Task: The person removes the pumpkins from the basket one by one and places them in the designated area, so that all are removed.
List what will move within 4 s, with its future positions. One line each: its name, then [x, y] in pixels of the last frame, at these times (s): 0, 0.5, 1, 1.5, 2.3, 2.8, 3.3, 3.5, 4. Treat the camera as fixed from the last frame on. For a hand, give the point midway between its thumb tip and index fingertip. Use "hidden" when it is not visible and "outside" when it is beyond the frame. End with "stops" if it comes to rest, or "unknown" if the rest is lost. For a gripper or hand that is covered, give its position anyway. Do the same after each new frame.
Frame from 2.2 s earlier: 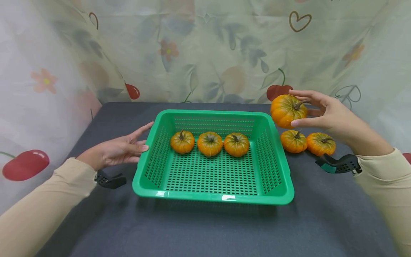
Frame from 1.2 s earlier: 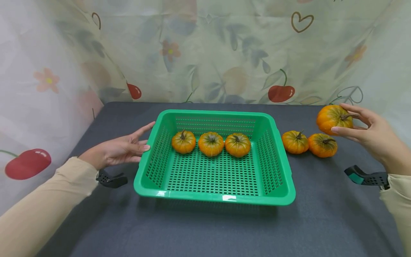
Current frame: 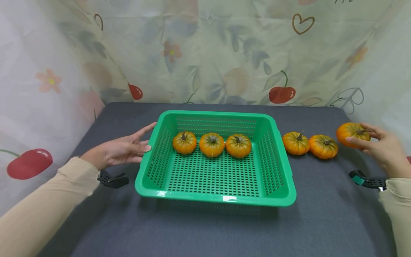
small orange pumpkin: [353, 135] [351, 142] [350, 147] stops
right hand: [348, 129] [349, 136] [346, 140] [346, 140] [346, 140] [347, 140] [354, 135] [360, 130] [362, 110]

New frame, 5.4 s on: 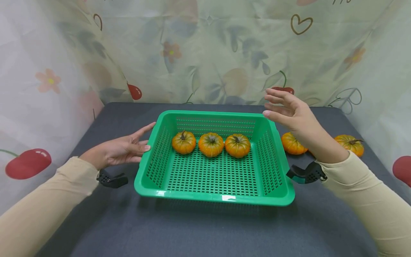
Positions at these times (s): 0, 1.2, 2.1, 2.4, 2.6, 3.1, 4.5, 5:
small orange pumpkin: [237, 145] [237, 145] [236, 150] [236, 150] [236, 149] [238, 139] [285, 120] [304, 130]
right hand: [263, 102] [232, 133] [229, 147] [229, 147] [229, 146] [232, 136] [280, 115] [298, 124]

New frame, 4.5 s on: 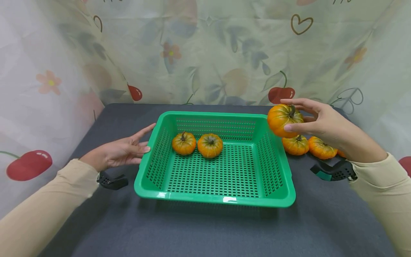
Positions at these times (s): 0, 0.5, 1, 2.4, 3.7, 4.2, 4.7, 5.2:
small orange pumpkin: [285, 121] [304, 131] [311, 147] [301, 170] stops
right hand: [280, 115] [298, 125] [305, 141] [293, 161] [293, 160] [301, 154] [301, 134] [287, 115]

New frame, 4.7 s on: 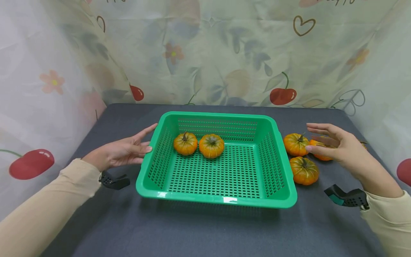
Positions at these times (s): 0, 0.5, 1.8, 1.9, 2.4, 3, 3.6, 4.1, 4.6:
small orange pumpkin: [211, 146] [211, 146] [211, 146] [211, 146] [211, 146] [210, 149] [211, 150] [214, 138] [228, 126]
right hand: [303, 135] [289, 115] [212, 129] [210, 131] [206, 140] [205, 147] [207, 147] [210, 136] [223, 124]

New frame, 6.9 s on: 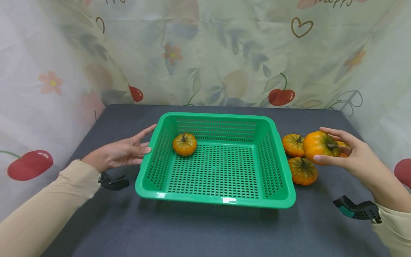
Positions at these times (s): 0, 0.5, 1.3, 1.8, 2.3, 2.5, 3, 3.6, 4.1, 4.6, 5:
small orange pumpkin: [322, 147] [333, 159] [333, 172] stops
right hand: [311, 140] [323, 148] [325, 161] [323, 164] [322, 163] [322, 163] [322, 162] [333, 146] [322, 126] [282, 106] [241, 104]

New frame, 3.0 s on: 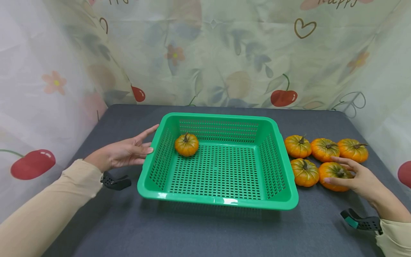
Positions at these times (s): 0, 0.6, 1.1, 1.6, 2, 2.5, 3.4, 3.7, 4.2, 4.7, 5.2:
small orange pumpkin: [187, 145] [187, 145] [187, 145] [187, 145] [187, 145] [187, 145] [187, 145] [186, 145] [184, 146] [183, 142] [187, 126]
right hand: [324, 164] [336, 147] [325, 128] [285, 107] [244, 104] [209, 119] [190, 143] [187, 144] [184, 145] [183, 141] [186, 125]

